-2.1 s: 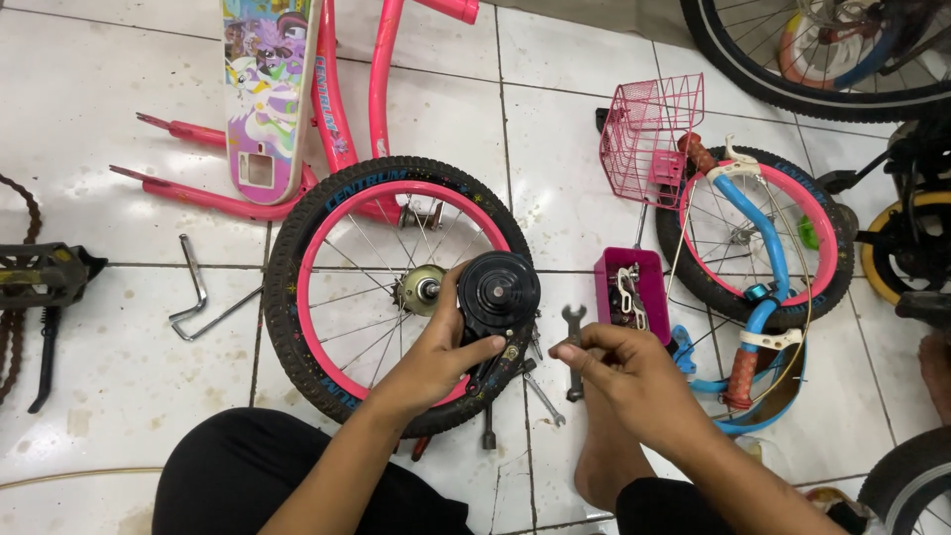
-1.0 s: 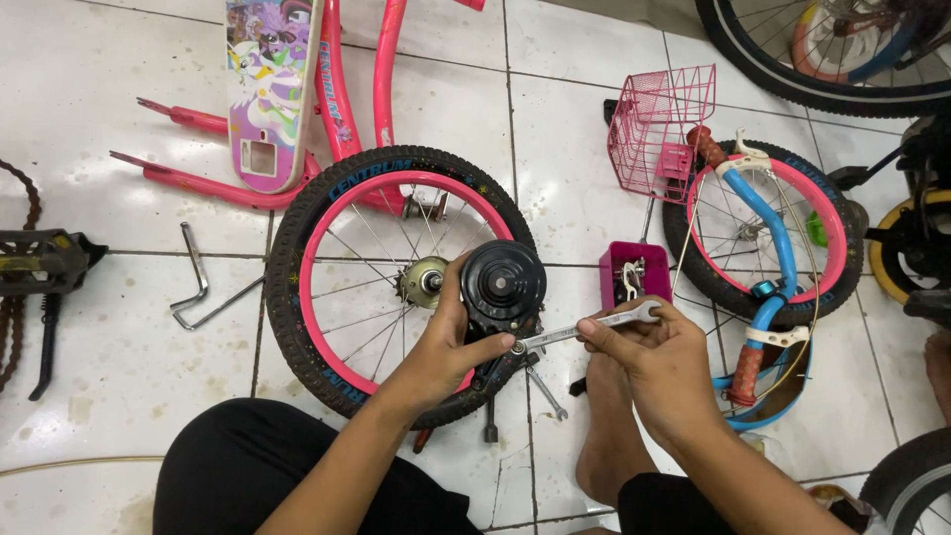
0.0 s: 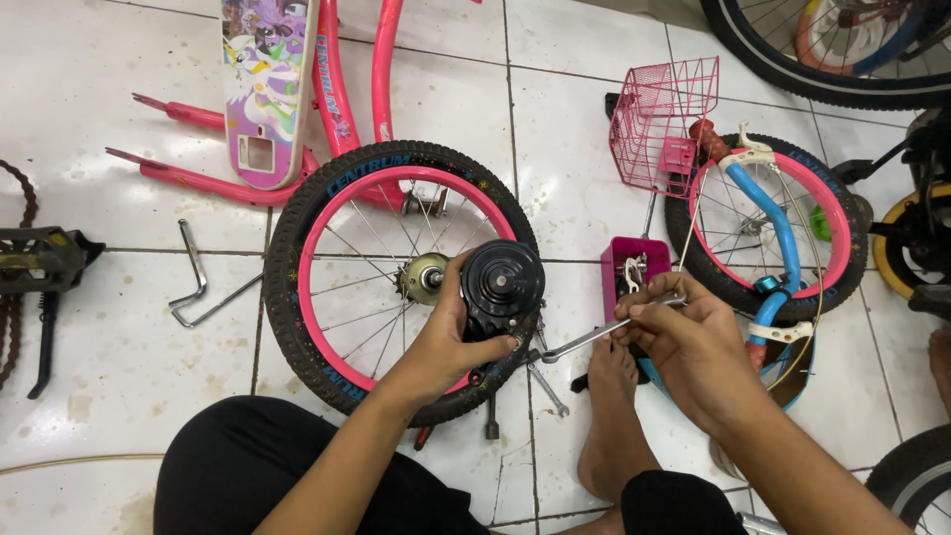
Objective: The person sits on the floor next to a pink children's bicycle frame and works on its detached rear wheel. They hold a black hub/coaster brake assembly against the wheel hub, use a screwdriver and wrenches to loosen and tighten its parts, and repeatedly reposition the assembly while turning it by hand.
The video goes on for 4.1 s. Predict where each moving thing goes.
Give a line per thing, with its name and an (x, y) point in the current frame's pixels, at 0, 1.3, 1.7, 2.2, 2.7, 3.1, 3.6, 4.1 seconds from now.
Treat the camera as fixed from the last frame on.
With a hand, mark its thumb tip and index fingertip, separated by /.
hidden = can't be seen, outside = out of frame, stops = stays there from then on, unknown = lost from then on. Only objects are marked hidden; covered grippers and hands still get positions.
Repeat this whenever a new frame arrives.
black round brake assembly: (501, 284) (517, 298) (485, 269) (472, 261) (465, 256) (470, 262) (527, 318) (477, 262)
silver combination wrench: (612, 327) (587, 321) (586, 330) (573, 337) (555, 346) (557, 352) (584, 364) (584, 339)
left hand: (514, 346)/(488, 253) (504, 358)/(503, 258) (495, 322)/(460, 239) (490, 314)/(447, 234) (492, 308)/(437, 239) (482, 321)/(444, 229) (493, 374)/(509, 267) (489, 320)/(451, 231)
right hand: (636, 308)/(650, 285) (608, 314)/(613, 271) (619, 334)/(637, 321) (606, 354)/(647, 382) (570, 371)/(561, 358) (575, 374)/(565, 376) (615, 366)/(599, 354) (608, 357)/(592, 361)

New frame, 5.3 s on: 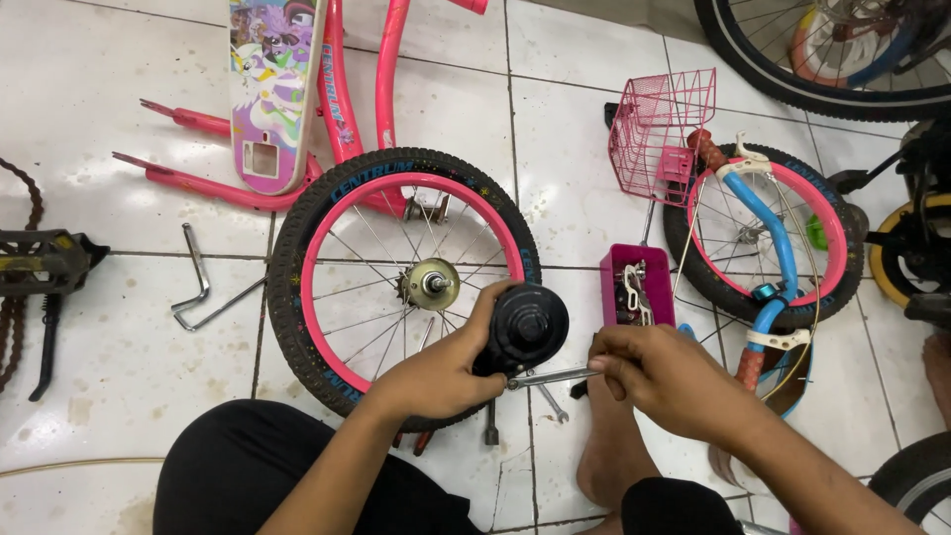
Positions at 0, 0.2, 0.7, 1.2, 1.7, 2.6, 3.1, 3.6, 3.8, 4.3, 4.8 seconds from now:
black round brake assembly: (528, 327) (534, 349) (486, 275) (468, 261) (471, 262) (534, 361) (501, 285) (483, 269) (485, 270) (491, 277) (545, 359)
silver combination wrench: (576, 373) (571, 382) (595, 331) (560, 346) (551, 357) (569, 395) (577, 342) (549, 372) (545, 377) (563, 370) (573, 386)
left hand: (488, 382)/(516, 277) (490, 379)/(509, 275) (495, 330)/(469, 239) (487, 315)/(440, 241) (488, 317)/(442, 239) (490, 409)/(530, 311) (499, 345)/(481, 247) (499, 325)/(455, 238) (502, 326)/(458, 238) (484, 338)/(473, 237) (496, 407)/(541, 306)
right hand: (600, 365)/(599, 383) (595, 359)/(593, 377) (617, 331)/(607, 343) (580, 354)/(569, 361) (566, 370)/(554, 391) (586, 386)/(590, 386) (593, 355)/(582, 379) (556, 397)/(548, 403) (554, 400)/(548, 406) (581, 390)/(582, 401) (600, 380)/(601, 381)

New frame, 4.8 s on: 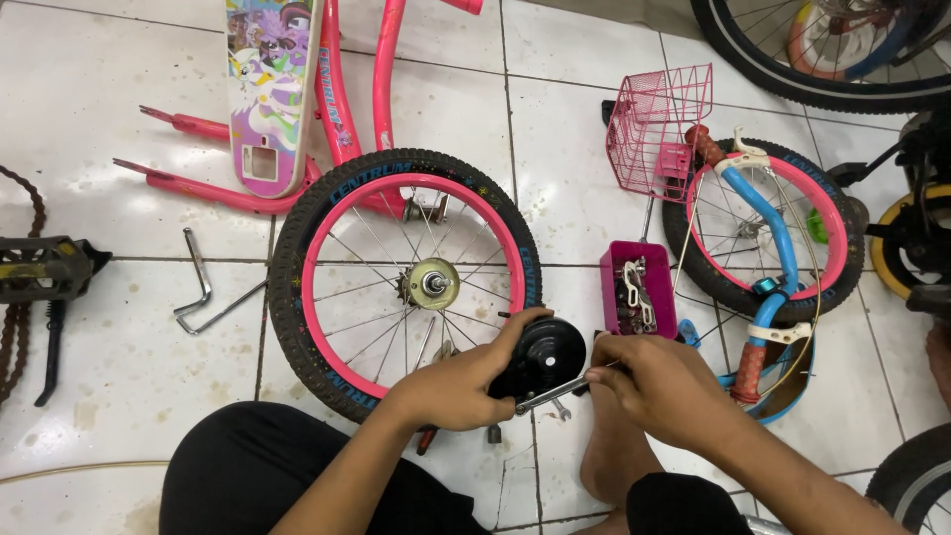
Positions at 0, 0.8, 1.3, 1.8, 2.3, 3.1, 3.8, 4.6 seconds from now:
black round brake assembly: (545, 358) (465, 259) (482, 269) (492, 279) (534, 358) (476, 272) (482, 274) (537, 345)
silver combination wrench: (574, 385) (579, 351) (551, 370) (563, 373) (563, 389) (561, 367) (545, 375) (571, 372)
left hand: (497, 406)/(540, 305) (489, 315)/(442, 236) (504, 327)/(452, 243) (490, 339)/(471, 241) (490, 406)/(532, 309) (499, 321)/(454, 251) (503, 325)/(456, 249) (510, 396)/(531, 296)
right hand: (600, 378)/(601, 379) (587, 377)/(582, 389) (560, 392)/(560, 406) (573, 391)/(577, 407) (581, 384)/(588, 385) (569, 388)/(563, 393) (550, 395)/(555, 411) (588, 365)/(594, 367)

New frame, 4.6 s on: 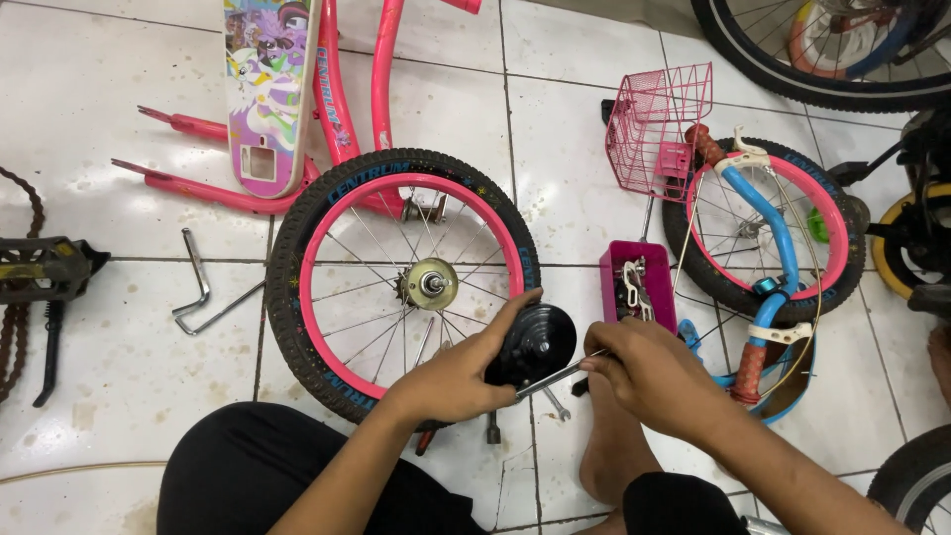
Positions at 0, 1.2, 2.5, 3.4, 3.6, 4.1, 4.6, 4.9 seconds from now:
black round brake assembly: (536, 343) (481, 271) (478, 266) (537, 342) (534, 342) (535, 336) (525, 308) (482, 267)
silver combination wrench: (571, 370) (541, 368) (542, 370) (570, 367) (568, 373) (569, 373) (565, 358) (556, 350)
left hand: (509, 395)/(530, 294) (502, 318)/(452, 246) (499, 320)/(453, 240) (506, 391)/(532, 292) (497, 389)/(533, 292) (488, 385)/(531, 286) (496, 356)/(515, 261) (488, 319)/(458, 228)
right hand: (587, 364)/(594, 365) (549, 387)/(554, 401) (550, 387)/(554, 396) (591, 359)/(591, 362) (589, 371)/(590, 370) (588, 374)/(589, 373) (593, 358)/(592, 365) (574, 352)/(582, 372)

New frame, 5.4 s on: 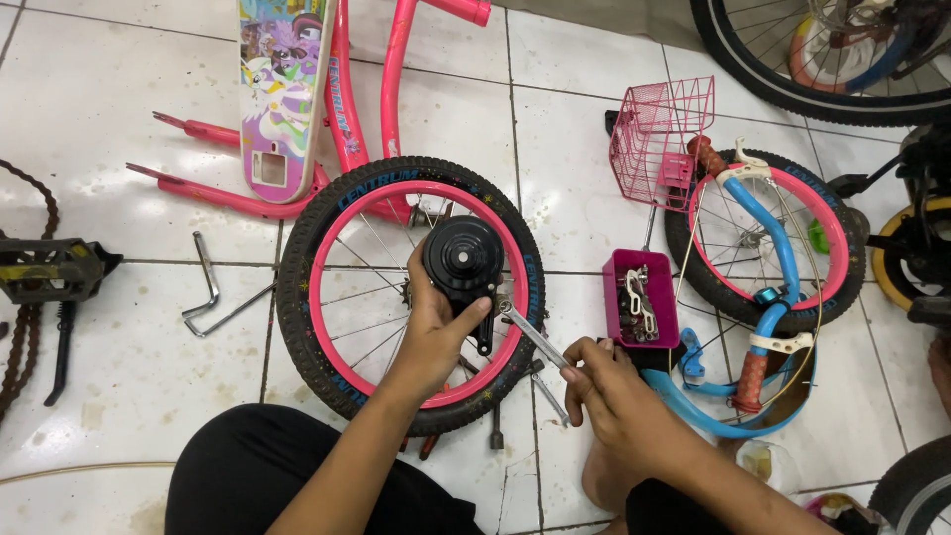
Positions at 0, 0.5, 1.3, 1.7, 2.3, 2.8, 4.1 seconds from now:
black round brake assembly: (464, 260) (467, 260) (470, 261) (471, 264) (486, 275) (532, 324) (481, 268)
silver combination wrench: (554, 354) (547, 361) (542, 362) (541, 363) (565, 358) (574, 358) (551, 372)
left hand: (482, 309)/(437, 233) (488, 309)/(444, 233) (492, 311)/(441, 235) (494, 316)/(440, 239) (480, 332)/(464, 235) (507, 371)/(525, 279) (494, 320)/(457, 237)
right hand: (567, 374)/(563, 381) (557, 377)/(553, 387) (551, 380)/(542, 389) (547, 384)/(540, 392) (581, 370)/(579, 381) (594, 351)/(589, 350) (560, 394)/(560, 399)

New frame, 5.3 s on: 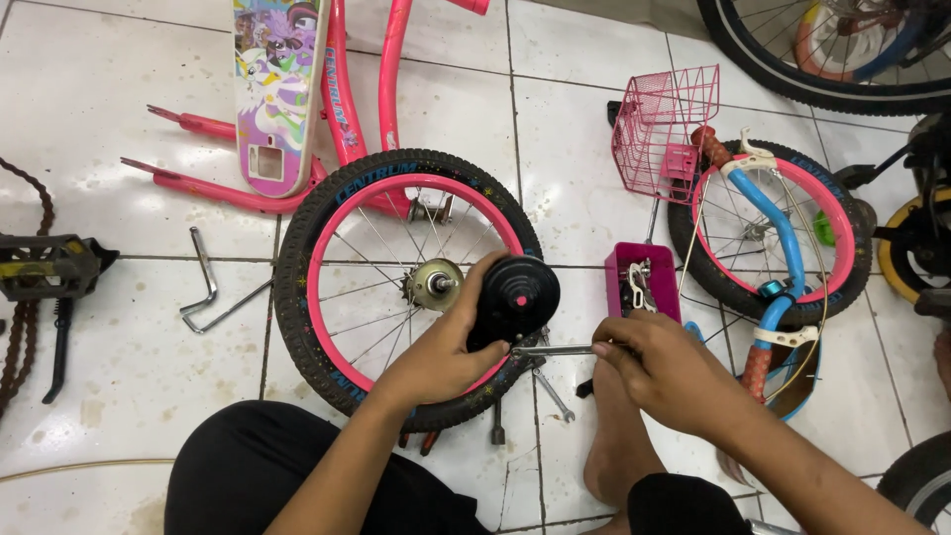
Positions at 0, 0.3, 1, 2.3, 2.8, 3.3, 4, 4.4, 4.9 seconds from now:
black round brake assembly: (519, 299) (530, 317) (463, 257) (473, 259) (470, 257) (468, 257) (501, 280) (530, 315) (506, 280)
silver combination wrench: (581, 349) (574, 363) (560, 355) (568, 339) (558, 353) (557, 353) (578, 350) (584, 340) (599, 324)
left hand: (498, 350)/(503, 250) (505, 364)/(520, 274) (486, 304)/(438, 238) (493, 310)/(446, 236) (492, 309)/(446, 238) (490, 308)/(443, 236) (496, 334)/(480, 238) (507, 363)/(518, 268) (519, 331)/(479, 254)
right hand: (606, 352)/(595, 356) (596, 353)/(590, 365) (569, 370)/(561, 371) (581, 357)/(570, 359) (569, 373)/(561, 375) (570, 369)/(559, 372) (606, 349)/(595, 360) (615, 332)/(609, 343) (562, 360)/(565, 341)

